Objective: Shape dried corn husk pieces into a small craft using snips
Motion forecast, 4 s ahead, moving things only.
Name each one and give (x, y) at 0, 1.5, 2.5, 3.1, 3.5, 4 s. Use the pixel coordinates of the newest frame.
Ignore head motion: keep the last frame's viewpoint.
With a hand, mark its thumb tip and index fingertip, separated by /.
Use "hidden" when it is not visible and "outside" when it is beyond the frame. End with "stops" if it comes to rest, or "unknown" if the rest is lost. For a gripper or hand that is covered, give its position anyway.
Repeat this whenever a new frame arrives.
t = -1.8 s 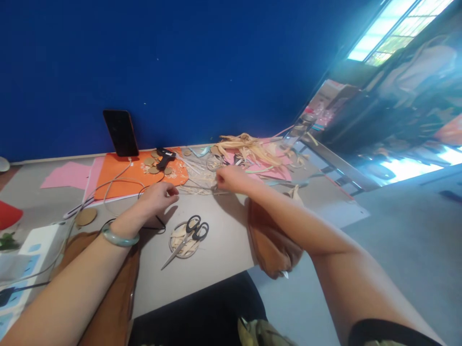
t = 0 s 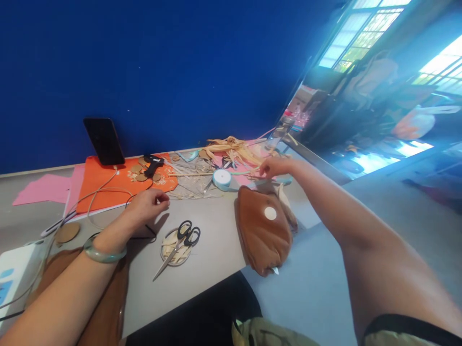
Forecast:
light blue ribbon spool: (222, 179) (169, 146) (220, 181) (219, 183) hidden hidden
left hand: (169, 202)/(167, 202) (164, 180)/(168, 170) (126, 166)/(124, 165) (121, 166)/(117, 164) (158, 182)/(162, 167) (176, 193)/(181, 196)
right hand: (267, 176)/(261, 175) (169, 151)/(162, 136) (201, 171)/(200, 172) (199, 171)/(199, 171) (194, 175)/(195, 179) (196, 183)/(197, 181)

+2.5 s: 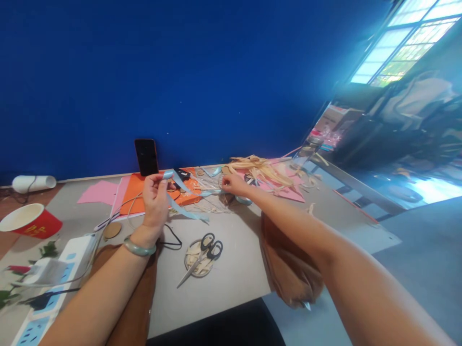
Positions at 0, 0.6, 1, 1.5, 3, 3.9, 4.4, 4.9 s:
light blue ribbon spool: (243, 199) (243, 200) hidden hidden (277, 184) (273, 200) stops
left hand: (165, 179)/(164, 178) (162, 179)/(159, 177) (187, 194)/(192, 181) (200, 206)/(205, 209) (192, 197)/(189, 200) (199, 202)/(198, 201) (194, 191)/(190, 192) (184, 189)/(186, 190)
right hand: (224, 187)/(222, 188) (222, 187)/(222, 187) (218, 190)/(218, 194) (220, 198)/(220, 196) (270, 192)/(277, 175) (206, 205)/(205, 197) (221, 181)/(222, 183) (235, 188)/(237, 187)

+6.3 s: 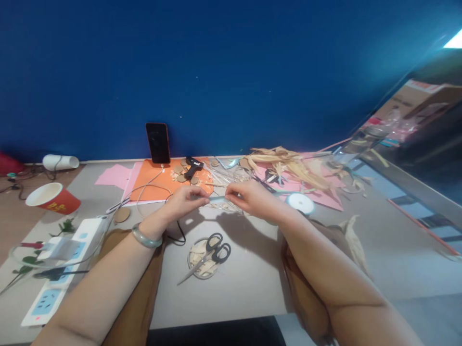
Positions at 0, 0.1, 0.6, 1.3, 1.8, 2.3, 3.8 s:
flat brown cushion pad: (136, 293) (136, 293) (136, 293) (136, 293) (136, 293) (136, 293) (120, 288)
left hand: (209, 200)/(208, 201) (206, 200)/(205, 201) (210, 202)/(207, 203) (191, 195)/(193, 194) (195, 189)/(194, 191) (188, 224)/(188, 226) (149, 331)/(151, 293)
right hand: (228, 196)/(229, 201) (234, 199)/(236, 204) (209, 206)/(208, 201) (226, 208)/(225, 211) (231, 223)/(228, 223) (230, 225)/(228, 224) (227, 224)/(226, 222)

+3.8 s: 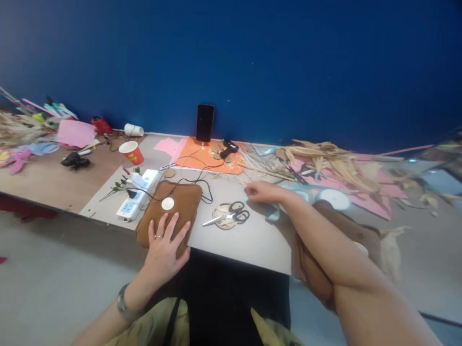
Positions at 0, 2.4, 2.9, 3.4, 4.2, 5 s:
plump brown cushion pad: (336, 252) (336, 252) (336, 252) (336, 252) (336, 264) (337, 259)
left hand: (183, 246)/(187, 224) (250, 245)/(262, 235) (252, 247)/(257, 237) (247, 219)/(249, 224) (244, 206)/(248, 210) (235, 192)/(237, 195)

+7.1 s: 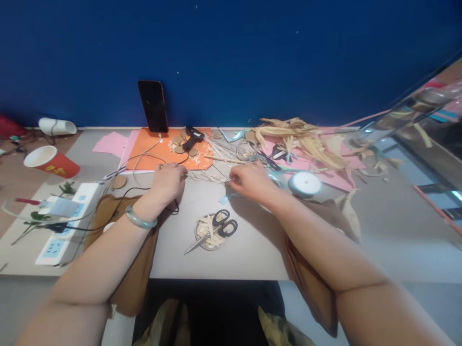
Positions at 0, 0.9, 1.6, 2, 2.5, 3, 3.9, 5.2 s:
left hand: (182, 179)/(186, 176) (193, 178)/(194, 179) (211, 183)/(208, 190) (206, 177)/(201, 181) (211, 181)/(210, 182) (213, 181)/(211, 189) (216, 193)/(212, 187) (213, 186)/(209, 193)
right hand: (232, 182)/(232, 183) (207, 219)/(208, 218) (213, 180)/(215, 184) (213, 183)/(216, 185) (220, 177)/(222, 183) (212, 184)/(217, 187) (217, 172)/(222, 176) (210, 178)/(215, 183)

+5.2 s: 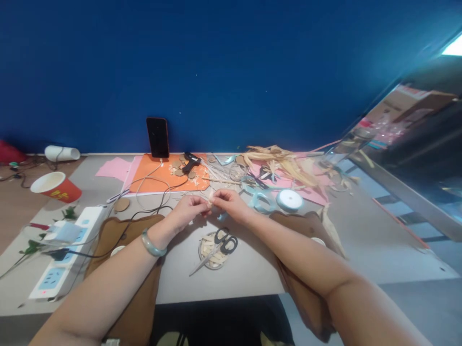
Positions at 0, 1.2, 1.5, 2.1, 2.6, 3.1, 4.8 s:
black hot glue gun: (191, 161) (214, 103) (227, 69) (351, 16) (271, 133) (274, 145) (277, 200)
small pale corn husk piece: (209, 200) hidden hidden (207, 200) (200, 210) (202, 177) hidden
left hand: (214, 205)/(210, 211) (205, 216)/(207, 220) (209, 214)/(210, 218) (209, 210)/(205, 210) (197, 218)/(203, 220) (202, 188)/(198, 193) unknown

